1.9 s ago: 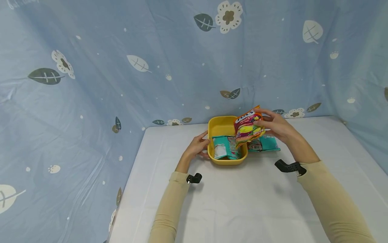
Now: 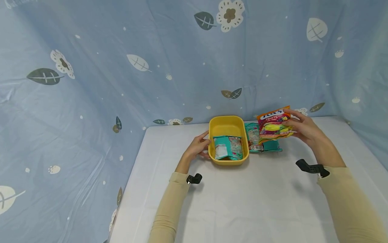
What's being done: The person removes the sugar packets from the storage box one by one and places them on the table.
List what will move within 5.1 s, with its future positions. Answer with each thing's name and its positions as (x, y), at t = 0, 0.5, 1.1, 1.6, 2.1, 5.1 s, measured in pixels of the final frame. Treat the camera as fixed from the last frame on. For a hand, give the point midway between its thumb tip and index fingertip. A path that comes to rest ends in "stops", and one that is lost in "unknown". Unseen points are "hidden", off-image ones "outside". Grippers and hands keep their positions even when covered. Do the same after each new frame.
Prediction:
orange Fox's fruit candy bag: (275, 125) (279, 125) (282, 126) (285, 126) (289, 128) hidden
right hand: (284, 114) (287, 114) (290, 114) (293, 116) (297, 117) unknown

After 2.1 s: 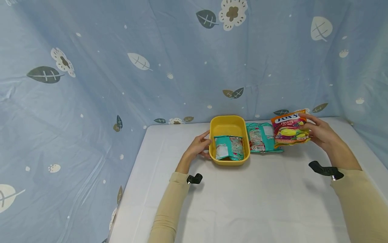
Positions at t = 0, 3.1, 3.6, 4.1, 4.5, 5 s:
orange Fox's fruit candy bag: (292, 129) hidden (295, 138) stops

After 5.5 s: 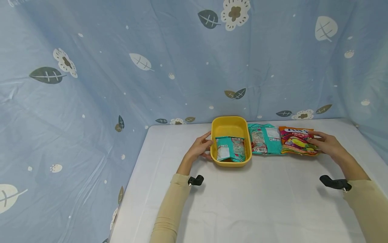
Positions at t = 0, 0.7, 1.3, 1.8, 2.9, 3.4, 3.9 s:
right hand: (312, 135) (312, 136) (307, 135) (298, 133) (275, 133) (266, 135) (260, 137)

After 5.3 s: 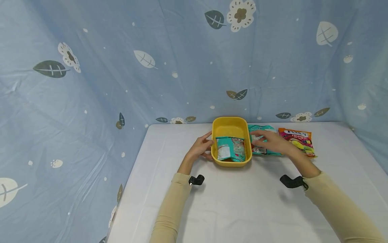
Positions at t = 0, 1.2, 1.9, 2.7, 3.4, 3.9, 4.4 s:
right hand: (251, 139) (237, 140) (236, 141) stops

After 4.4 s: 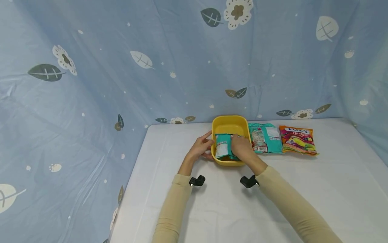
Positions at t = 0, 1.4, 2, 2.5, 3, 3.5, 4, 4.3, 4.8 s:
right hand: (235, 141) (229, 137) (228, 136) (227, 137) (228, 137) (230, 136) stops

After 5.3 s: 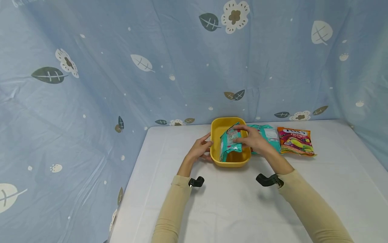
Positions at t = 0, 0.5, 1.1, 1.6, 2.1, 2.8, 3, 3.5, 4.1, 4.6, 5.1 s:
teal candy bag: (232, 142) (235, 141) (239, 139) (243, 138) (250, 139) (260, 144) (263, 146) (268, 151) (273, 159) (273, 163) (270, 167)
right hand: (233, 134) (237, 132) (242, 129) (247, 128) (255, 129) (266, 135) (269, 136) (277, 141) (284, 149) (284, 154) (282, 159)

